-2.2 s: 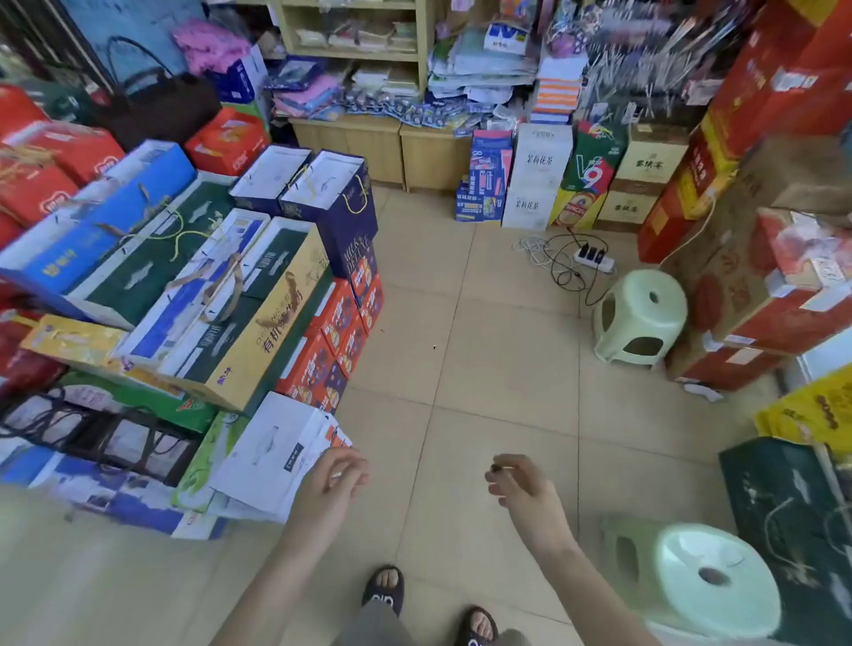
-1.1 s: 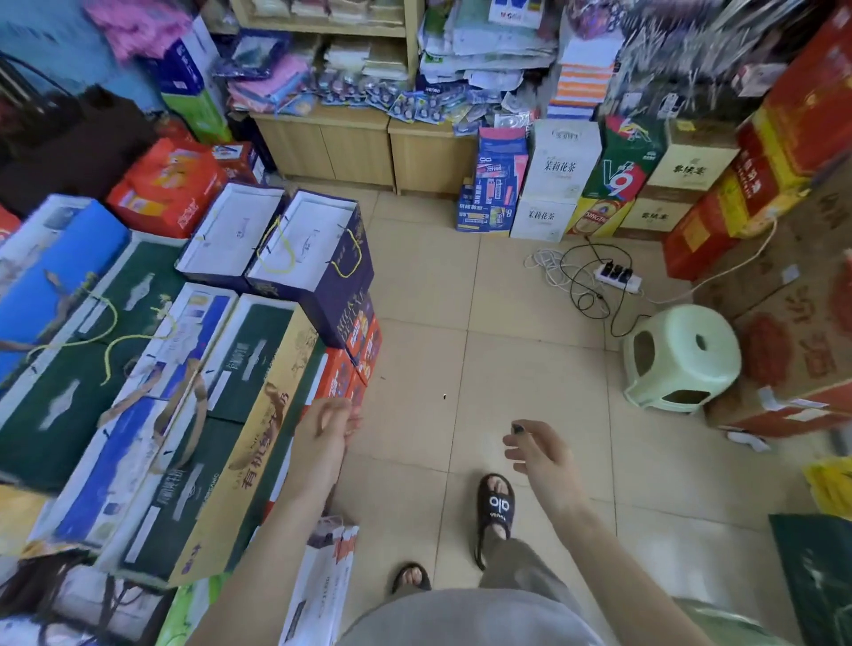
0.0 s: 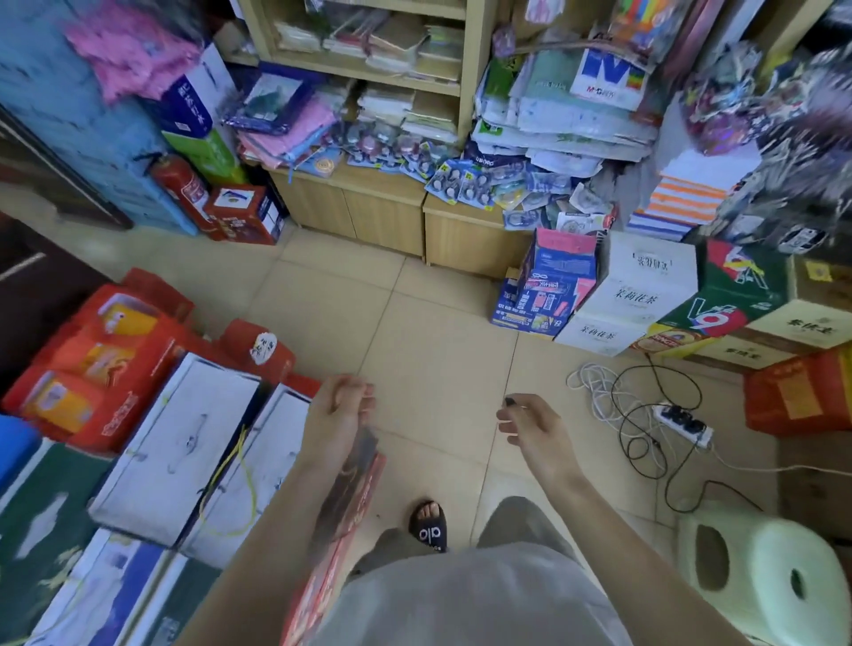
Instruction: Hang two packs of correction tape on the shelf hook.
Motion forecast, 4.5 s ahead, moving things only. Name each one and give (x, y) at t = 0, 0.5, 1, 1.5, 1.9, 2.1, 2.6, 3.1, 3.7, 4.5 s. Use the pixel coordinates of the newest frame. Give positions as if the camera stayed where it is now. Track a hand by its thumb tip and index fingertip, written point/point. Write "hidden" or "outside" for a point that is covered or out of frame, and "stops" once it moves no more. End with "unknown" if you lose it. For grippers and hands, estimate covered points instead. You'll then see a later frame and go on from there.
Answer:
holographic correction tape packs: (387, 147) (387, 147) (387, 147) (387, 147) (387, 147) (387, 147) (359, 152) (361, 160) (381, 164) (402, 161)
pink correction tape pack: hidden hidden (408, 144) (408, 144) (408, 144) (408, 144) (408, 144) (408, 144) (408, 145) (430, 148)
left hand: (360, 387)/(368, 390) (375, 253)/(382, 248) (337, 167)/(342, 163) (314, 100)/(317, 96) (318, 98)/(322, 96) (318, 98)/(321, 98) (346, 125)/(333, 131) (360, 138)/(351, 139) (371, 122)/(369, 138) (392, 118)/(388, 136)
right hand: (508, 409)/(501, 406) (482, 239)/(476, 236) (415, 120)/(413, 130) (387, 80)/(384, 90) (368, 63)/(367, 64) (358, 61)/(361, 72) (375, 124)/(385, 132) (369, 138)/(387, 151) (397, 144)/(419, 151) (423, 146)/(433, 152)

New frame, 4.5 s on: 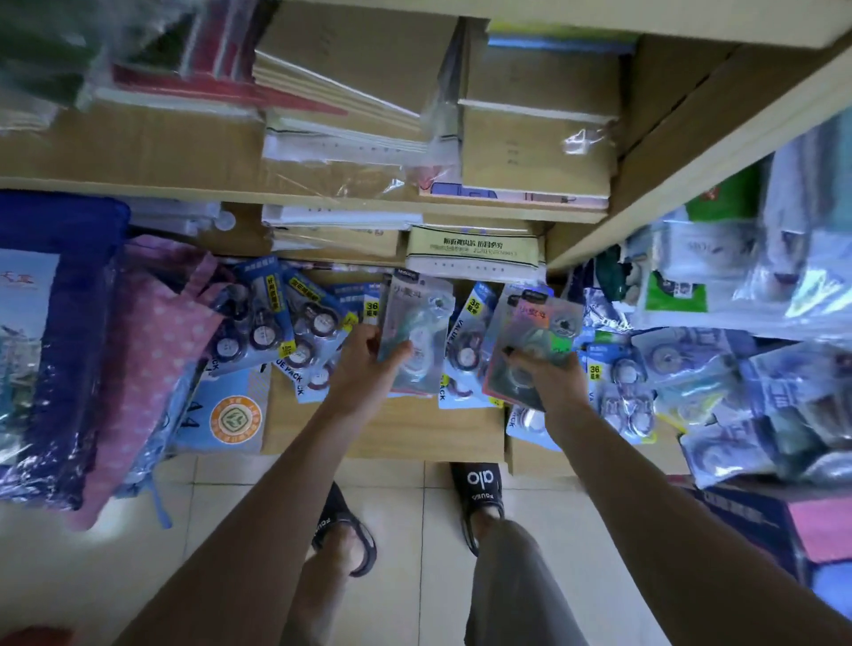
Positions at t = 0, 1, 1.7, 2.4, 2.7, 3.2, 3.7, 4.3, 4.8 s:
holographic correction tape packs: (417, 333) (468, 333) (523, 360) outside hidden hidden hidden hidden hidden
green correction tape pack: (539, 346) (521, 333) (630, 379) hidden hidden hidden hidden hidden hidden
left hand: (418, 343)/(399, 351) (488, 344)/(467, 334) (588, 381)/(559, 343) unknown
right hand: (497, 356)/(520, 356) (502, 340)/(504, 335) (634, 417)/(632, 381) unknown

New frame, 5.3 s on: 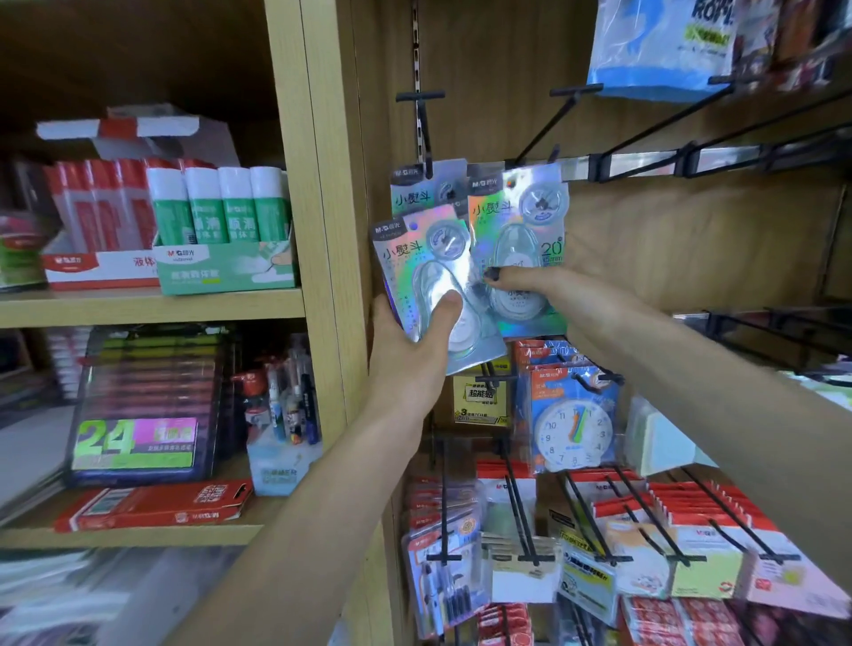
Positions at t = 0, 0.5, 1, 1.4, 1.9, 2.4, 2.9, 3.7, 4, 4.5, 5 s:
holographic correction tape packs: (437, 285) (430, 257) (440, 268) (442, 291) (435, 263) (426, 255) (424, 253) (422, 248) (417, 244) (427, 243) (423, 236)
pink correction tape pack: hidden hidden hidden hidden (533, 280) (475, 311) (466, 301) (461, 283) (455, 275) (459, 274) (444, 254)
green correction tape pack: (519, 250) (509, 239) (509, 258) (536, 264) (591, 265) (528, 282) (520, 268) (521, 261) (515, 254) (507, 255) (484, 243)
left hand: (451, 291)/(421, 280) (445, 255)/(422, 253) (457, 260)/(438, 275) (453, 290)/(434, 282) (449, 290)/(418, 244) (459, 283)/(433, 244) (450, 265)/(402, 188) (450, 248)/(399, 183) (439, 237)/(423, 180) (459, 238)/(440, 215) (452, 234)/(443, 249)
right hand: (482, 277)/(493, 252) (484, 269)/(490, 230) (481, 270)/(492, 254) (507, 266)/(499, 266) (593, 264)/(556, 257) (527, 293)/(484, 277) (520, 278)/(480, 266) (519, 262)/(520, 265) (510, 251)/(474, 246) (491, 240)/(458, 246) (465, 229)/(452, 237)

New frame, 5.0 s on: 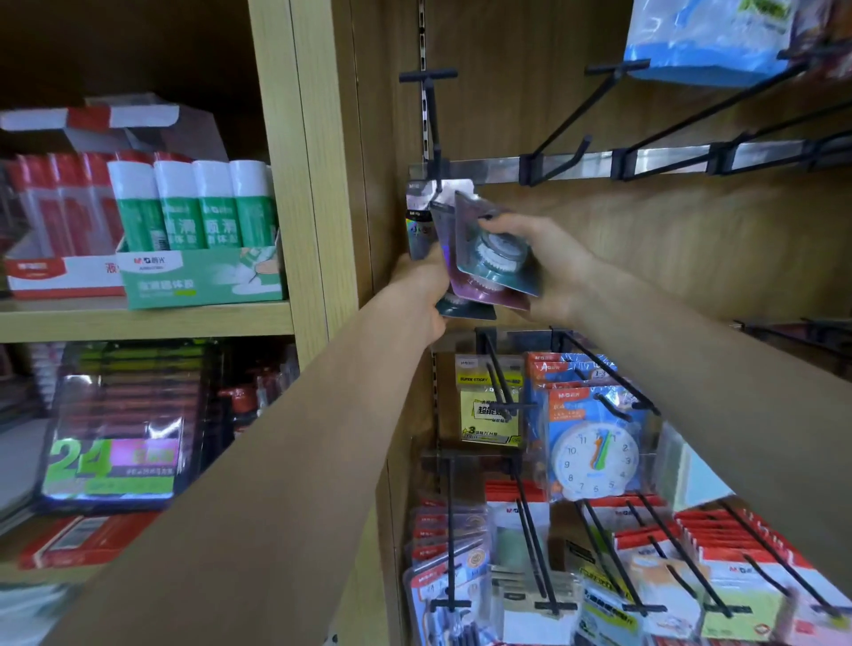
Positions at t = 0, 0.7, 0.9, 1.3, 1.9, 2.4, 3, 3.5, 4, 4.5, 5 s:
holographic correction tape packs: (429, 240) (440, 256) (438, 251) (431, 237) (427, 223) (430, 228) (411, 223) hidden hidden hidden hidden
pink correction tape pack: (453, 260) (496, 306) (488, 310) (473, 304) (450, 270) (448, 244) (440, 268) (431, 263) (422, 227) (421, 227) (432, 231)
green correction tape pack: (498, 248) (573, 284) (565, 288) (553, 276) (514, 264) (495, 252) (516, 268) (522, 283) (517, 261) (494, 264) (490, 261)
left hand: (461, 237)/(450, 253) (442, 235)/(443, 252) (440, 221)/(437, 231) (432, 208)/(435, 221) (439, 220)/(420, 244) (442, 250)/(422, 259) (447, 271)/(454, 275) (411, 263)/(424, 257) (399, 250)/(419, 231) (451, 243)/(427, 225) (438, 241)/(437, 266)
right hand: (477, 233)/(462, 241) (559, 306)/(527, 291) (559, 311)/(516, 288) (534, 308)/(504, 262) (481, 267)/(467, 253) (459, 253)/(456, 252) (494, 285)/(471, 264) (502, 304)/(480, 264) (492, 277)/(483, 243) (464, 267)/(460, 249) (455, 259)/(455, 265)

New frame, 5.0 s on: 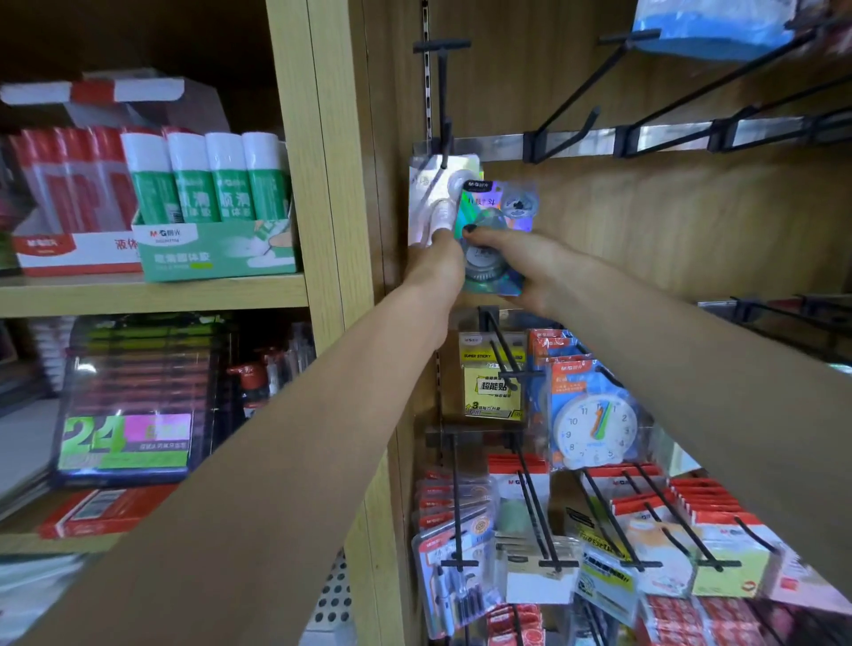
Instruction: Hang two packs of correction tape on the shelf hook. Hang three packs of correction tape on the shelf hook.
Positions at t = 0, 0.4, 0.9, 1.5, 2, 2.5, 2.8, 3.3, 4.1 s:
green correction tape pack: (495, 237) (501, 264) (470, 212) (454, 195) (452, 212) (447, 207) (449, 220) hidden hidden
left hand: (444, 217)/(442, 243) (466, 278)/(467, 263) (423, 233)/(432, 212) (426, 220)/(397, 159) (448, 246)/(418, 204) (449, 257)/(412, 232) (456, 309)/(432, 248) outside outside
right hand: (460, 236)/(460, 242) (482, 274)/(472, 264) (483, 258)/(485, 223) (458, 242)/(456, 203) (460, 236)/(453, 225) (459, 236)/(457, 242) (484, 242)/(496, 229) outside outside

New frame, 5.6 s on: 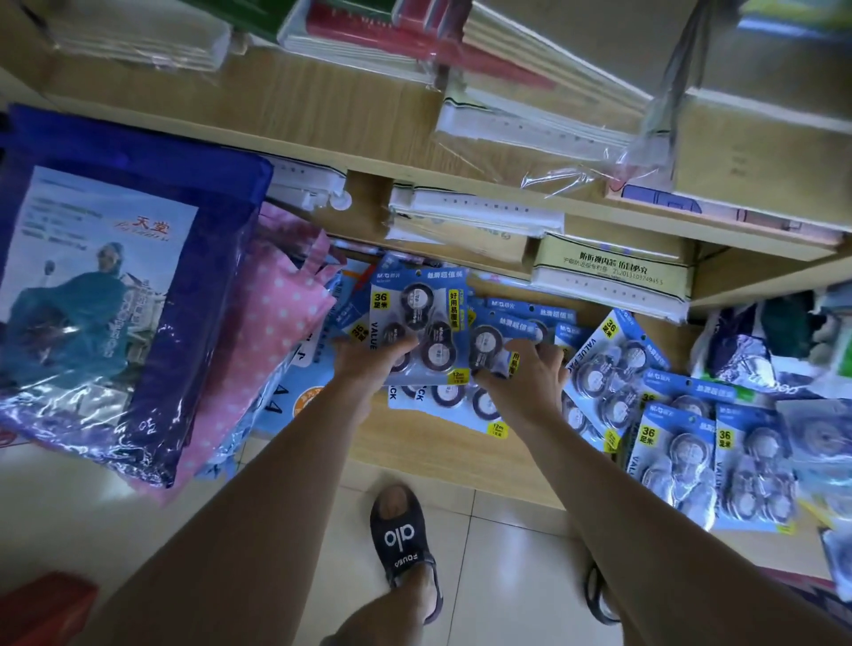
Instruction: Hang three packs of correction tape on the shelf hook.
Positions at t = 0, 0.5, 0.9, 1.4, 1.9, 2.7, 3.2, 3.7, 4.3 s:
blue correction tape value packs: (423, 330) (393, 349) (397, 351) (422, 366) (633, 310) hidden hidden hidden hidden
left hand: (424, 336)/(367, 342) (381, 362)/(342, 346) (385, 366)/(371, 368) (419, 396)/(406, 372) unknown
right hand: (478, 371)/(504, 346) (481, 366)/(500, 353) (478, 386)/(492, 386) (515, 357)/(499, 353) outside unknown

